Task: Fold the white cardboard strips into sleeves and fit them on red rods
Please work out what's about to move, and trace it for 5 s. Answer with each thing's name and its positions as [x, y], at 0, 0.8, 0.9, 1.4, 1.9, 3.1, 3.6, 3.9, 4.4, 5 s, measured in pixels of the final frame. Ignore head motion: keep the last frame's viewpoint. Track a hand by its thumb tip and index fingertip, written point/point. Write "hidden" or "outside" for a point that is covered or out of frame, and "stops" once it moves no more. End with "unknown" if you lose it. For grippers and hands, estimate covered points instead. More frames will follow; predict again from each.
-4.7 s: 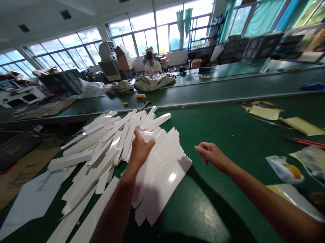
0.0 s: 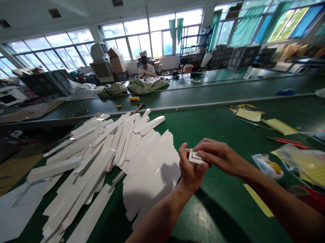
white cardboard sleeve: [197, 160] [199, 164] [199, 164] [201, 165] [200, 166] [131, 194] stops
white cardboard sleeve: hidden hidden hidden hidden hidden [177, 174] [190, 157] [178, 151] [187, 154] [199, 158]
left hand: [204, 160]/[186, 144] [209, 166]/[185, 148] [209, 167]/[186, 149] [209, 167]/[188, 149] [208, 168]/[190, 152] [178, 182]/[169, 164] [191, 167]/[182, 151] [188, 152]/[179, 148] [195, 163]/[183, 158] [208, 172]/[191, 151]
right hand: [200, 155]/[193, 155] [200, 161]/[201, 162] [199, 161]/[202, 165] [201, 162]/[205, 163] [196, 162]/[203, 159] [183, 154]/[178, 157] [186, 143]/[184, 139] [190, 172]/[183, 151] [196, 170]/[195, 155] [203, 155]/[203, 157]

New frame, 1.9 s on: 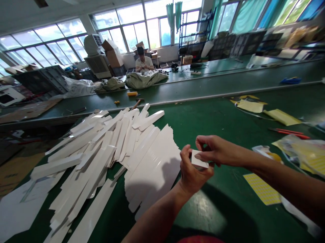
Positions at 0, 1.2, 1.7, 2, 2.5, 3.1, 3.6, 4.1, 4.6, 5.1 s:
white cardboard sleeve: [199, 161] [129, 191] stops
white cardboard sleeve: hidden [177, 168] [189, 152] [176, 145] [186, 148] [198, 152] [200, 153] [196, 151] [194, 153] [204, 159]
left hand: [207, 162]/[189, 147] [178, 175]/[168, 159] [191, 161]/[181, 145] [187, 147]/[178, 143] [194, 157]/[182, 153] [208, 166]/[190, 146] [196, 152]/[196, 145] [189, 145]/[193, 134] [188, 145]/[191, 140] [227, 172]/[191, 139]
right hand: [194, 157]/[202, 153] [182, 148]/[177, 151] [184, 138]/[183, 133] [189, 166]/[182, 145] [195, 164]/[195, 149] [203, 149]/[202, 151] [205, 152]/[207, 139] [203, 152]/[199, 153] [201, 151]/[194, 149] [207, 160]/[202, 157]

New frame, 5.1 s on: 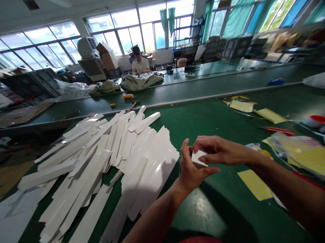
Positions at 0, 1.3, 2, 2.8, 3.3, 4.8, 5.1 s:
white cardboard sleeve: [127, 194] [127, 194] [127, 194] [124, 210] [133, 210] hidden hidden
white cardboard sleeve: [198, 159] [195, 158] [191, 158] [115, 222] hidden hidden hidden
white cardboard sleeve: hidden hidden hidden hidden hidden [168, 162] [193, 168]
left hand: [220, 171]/[186, 140] [209, 162]/[182, 143] [198, 161]/[178, 144] [133, 190]/[124, 171] [125, 195]/[115, 174] [172, 175]/[160, 158] [196, 180]/[183, 161]
right hand: [201, 160]/[196, 157] [194, 153]/[199, 158] [190, 143]/[194, 150] [164, 167]/[167, 172] unknown

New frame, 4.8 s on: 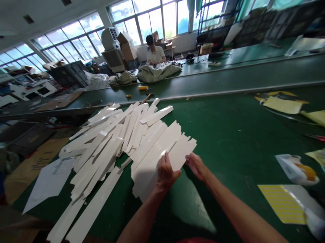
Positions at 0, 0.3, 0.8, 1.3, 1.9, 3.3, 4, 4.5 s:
white cardboard sleeve: [175, 159] [202, 171] [196, 151] [198, 145] [202, 163] [201, 157] [200, 159] [198, 157]
left hand: [178, 171]/[167, 153] [203, 182]/[191, 161] [204, 155]/[194, 146] [205, 156]/[193, 150] [202, 151]/[206, 138] [199, 143]/[201, 139] [219, 164]/[193, 134] [212, 160]/[191, 135]
right hand: [188, 152]/[185, 154] [205, 151]/[196, 144] [196, 181]/[188, 164] [213, 154]/[221, 136] [210, 160]/[205, 162] [209, 148]/[203, 141] [204, 156]/[199, 151] [202, 157]/[201, 151]

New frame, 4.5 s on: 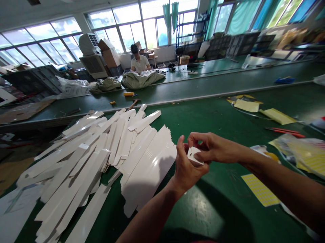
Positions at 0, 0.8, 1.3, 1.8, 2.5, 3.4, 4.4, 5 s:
white cardboard sleeve: [193, 159] [194, 162] [170, 160] [77, 163] stops
white cardboard sleeve: hidden hidden hidden [160, 174] [174, 152] [186, 151] [200, 145] [198, 145]
left hand: [205, 160]/[184, 137] [203, 160]/[181, 139] [176, 148]/[159, 134] [156, 161]/[146, 148] [177, 164]/[163, 145] [194, 153]/[176, 135] [207, 156]/[192, 139] [195, 139]/[195, 130]
right hand: [197, 157]/[194, 152] [194, 154]/[199, 155] [195, 138]/[200, 143] [178, 160]/[184, 164] [181, 148]/[177, 148] [189, 180]/[178, 161] [204, 143]/[207, 148] [203, 142]/[208, 135]

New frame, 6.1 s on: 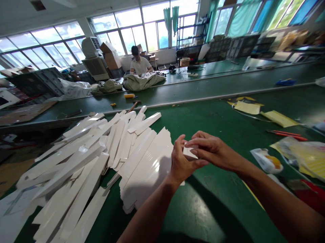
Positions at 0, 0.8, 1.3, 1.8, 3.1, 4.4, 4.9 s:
white cardboard sleeve: [188, 155] [188, 154] [183, 155] [86, 160] stops
white cardboard sleeve: hidden hidden hidden [161, 176] [190, 150] [195, 149] [197, 150]
left hand: [207, 159]/[184, 136] [205, 160]/[182, 140] [193, 158]/[175, 144] [143, 151]/[132, 141] [192, 156]/[184, 144] [189, 150]/[191, 137] [193, 143]/[194, 135]
right hand: [193, 149]/[186, 148] [191, 150]/[194, 153] [188, 141]/[192, 146] [184, 151]/[189, 157] [193, 141]/[185, 134] [202, 153]/[203, 158] [203, 153]/[203, 147]

